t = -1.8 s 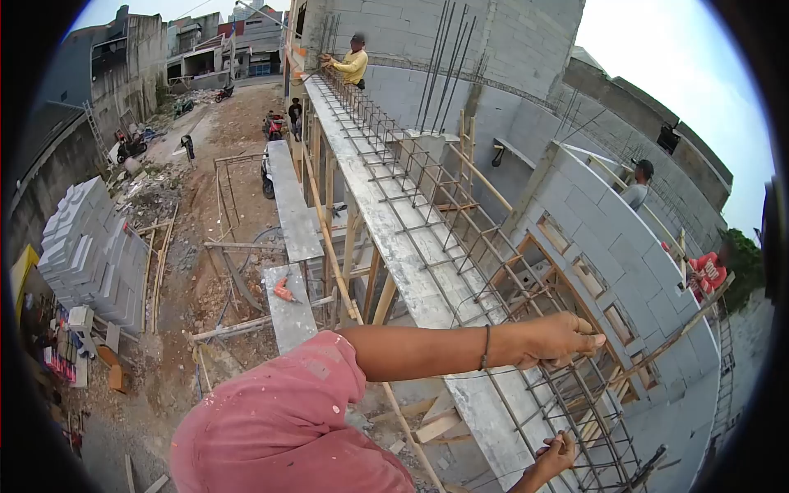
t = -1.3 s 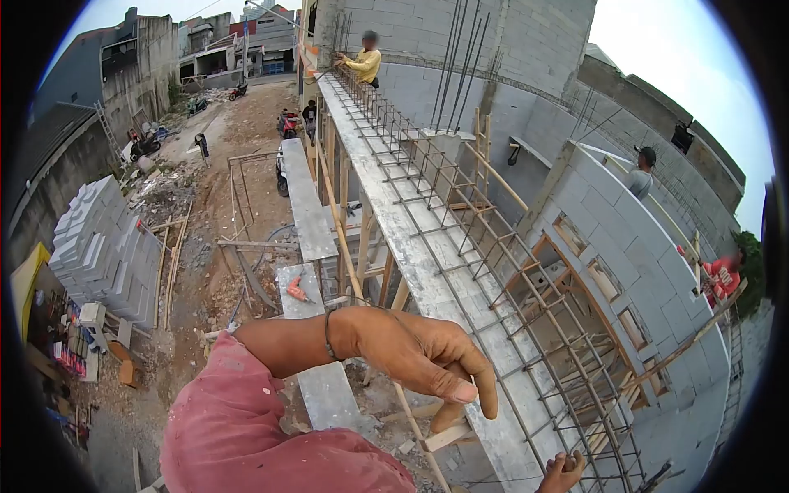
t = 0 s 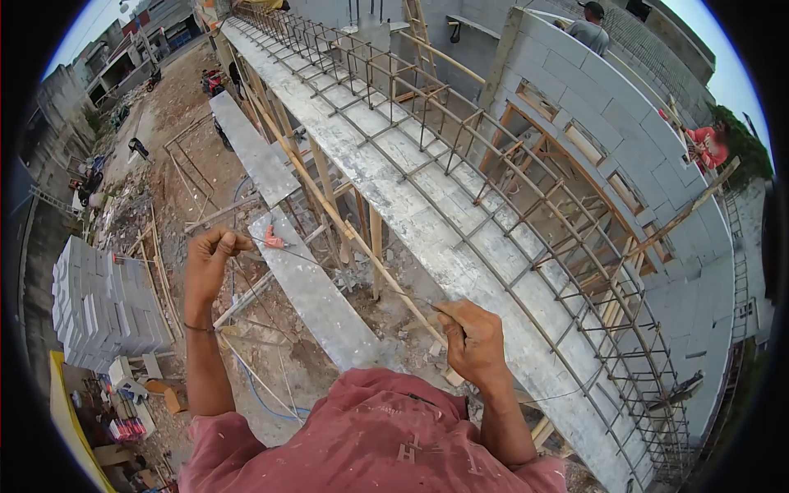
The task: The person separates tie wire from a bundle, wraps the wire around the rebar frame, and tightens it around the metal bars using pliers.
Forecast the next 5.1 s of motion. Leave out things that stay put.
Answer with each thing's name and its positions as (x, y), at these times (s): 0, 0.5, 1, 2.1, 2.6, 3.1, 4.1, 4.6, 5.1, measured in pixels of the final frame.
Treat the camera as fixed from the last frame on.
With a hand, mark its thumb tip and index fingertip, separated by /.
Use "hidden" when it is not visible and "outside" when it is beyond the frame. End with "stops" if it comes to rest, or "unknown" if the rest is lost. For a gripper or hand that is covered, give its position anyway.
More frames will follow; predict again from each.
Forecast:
thin tie wire: (330, 271) (404, 306) (428, 277) (429, 275) (420, 276) (447, 228) (473, 247) (459, 247) (444, 243)
left hand: (235, 243)/(234, 231) (383, 306)/(398, 295) (383, 274)/(395, 267) (420, 265)/(436, 271) (412, 258)/(418, 269) (419, 239)/(424, 220) (464, 228)/(466, 231) (461, 227)/(468, 221) (447, 222)/(463, 230)
right hand: (444, 317)/(440, 307) (433, 316)/(431, 310) (462, 285)/(460, 279) (440, 267)/(437, 274) (431, 280)/(429, 281) (460, 266)/(463, 265) (499, 252)/(499, 249) (488, 235)/(492, 236) (476, 244)/(479, 246)

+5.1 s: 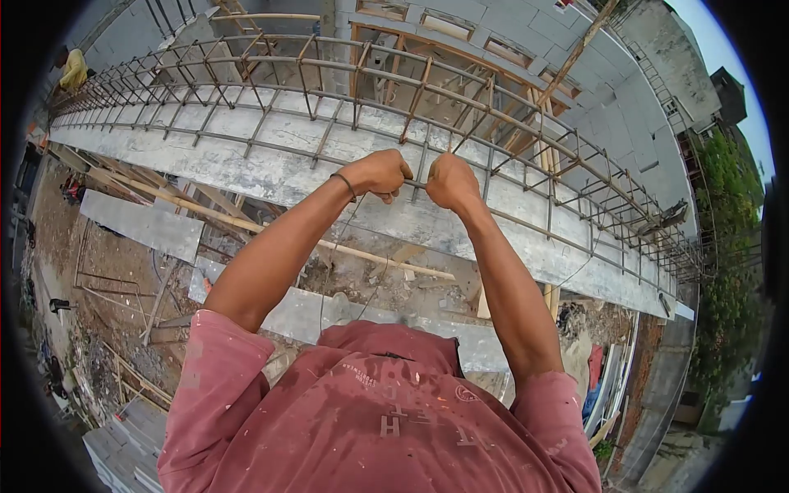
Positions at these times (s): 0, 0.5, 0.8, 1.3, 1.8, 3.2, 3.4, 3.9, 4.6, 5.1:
thin tie wire: (401, 203) (410, 194) (415, 191) (409, 197) (408, 191) (393, 233) (370, 228) (360, 209) (342, 221) (341, 227)
left hand: (393, 181)/(410, 178) (408, 175)/(405, 184) (404, 185)/(407, 183) (411, 187)/(405, 181) (402, 176)/(404, 175) (394, 177)/(404, 181) (401, 180)/(396, 185) (411, 190)/(405, 182) stops
right hand: (434, 186)/(436, 185) (428, 192)/(424, 191) (428, 196)/(428, 191) (410, 206)/(412, 200) (423, 199)/(427, 191) (441, 178)/(440, 174) (423, 192)/(423, 187) (407, 210)/(408, 200) (416, 211)/(417, 209) (419, 209)/(420, 207)

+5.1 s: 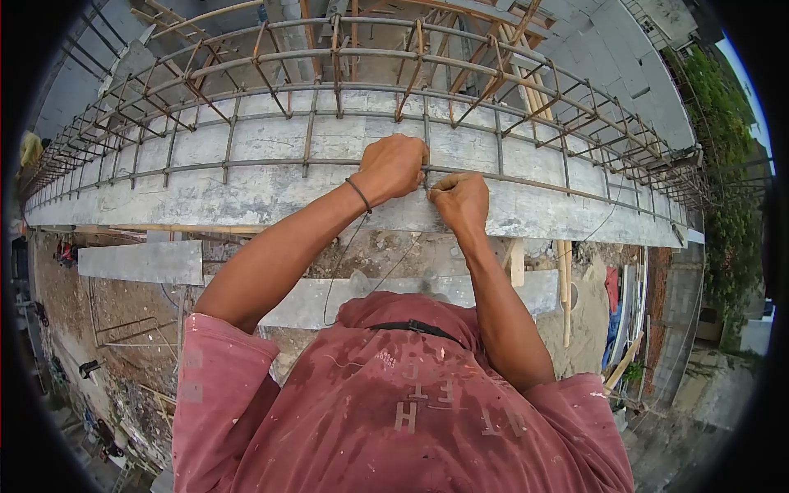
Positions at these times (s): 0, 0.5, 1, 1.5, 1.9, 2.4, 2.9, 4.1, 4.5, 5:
thin tie wire: (355, 234) (358, 241) (351, 249) (350, 253) (381, 258) (409, 257) (429, 181) (471, 200) (494, 213) (524, 232)
left hand: (417, 177)/(418, 164) (417, 177)/(416, 164) (420, 175)/(418, 164) (421, 176)/(416, 166) (416, 173)/(415, 164) (429, 171)/(433, 169) (435, 212)/(425, 186) (518, 234)/(516, 200) (513, 235)/(510, 232) (541, 241)/(526, 223)
right hand: (436, 194)/(436, 192) (443, 187)/(443, 186) (463, 185)/(467, 181) (438, 184)/(443, 180) (435, 180)/(438, 179) (441, 177)/(440, 171) (436, 164)/(434, 163) (434, 170)/(444, 166) (432, 178)/(433, 172) (668, 260)/(668, 258)

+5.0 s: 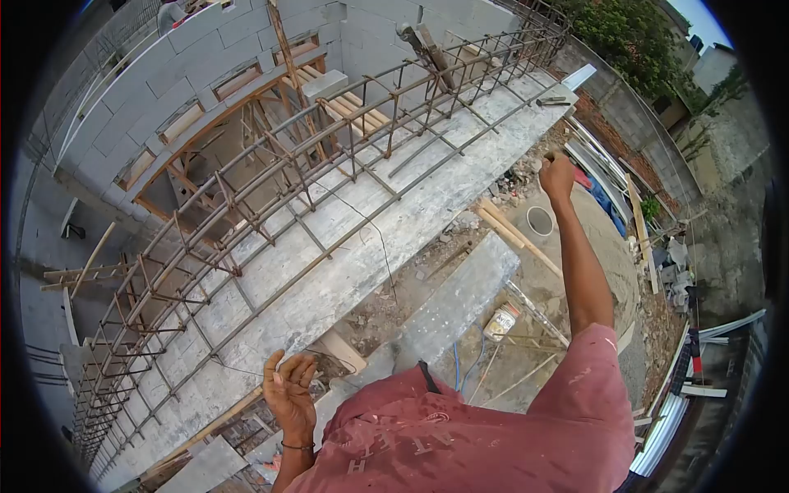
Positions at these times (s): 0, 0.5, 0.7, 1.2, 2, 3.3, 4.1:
thin tie wire: (261, 375) (269, 366) (273, 357) (266, 359) (246, 379) (256, 402) (228, 363)
metal pliers: (554, 101) (554, 101) (554, 101) (549, 99) (506, 181) (188, 324) (196, 363)
left hand: (275, 374)/(276, 351) (285, 365)/(301, 342) (291, 359)/(304, 339) (286, 361)/(296, 340) (253, 409)/(277, 363) (224, 376)/(234, 376) (234, 369)/(244, 371)
right hand: (544, 158)/(543, 155) (556, 115)/(554, 101) (551, 113)/(546, 98) (550, 107)/(543, 94) (543, 144)/(519, 128) (192, 347)/(195, 341) (179, 372)/(183, 367)

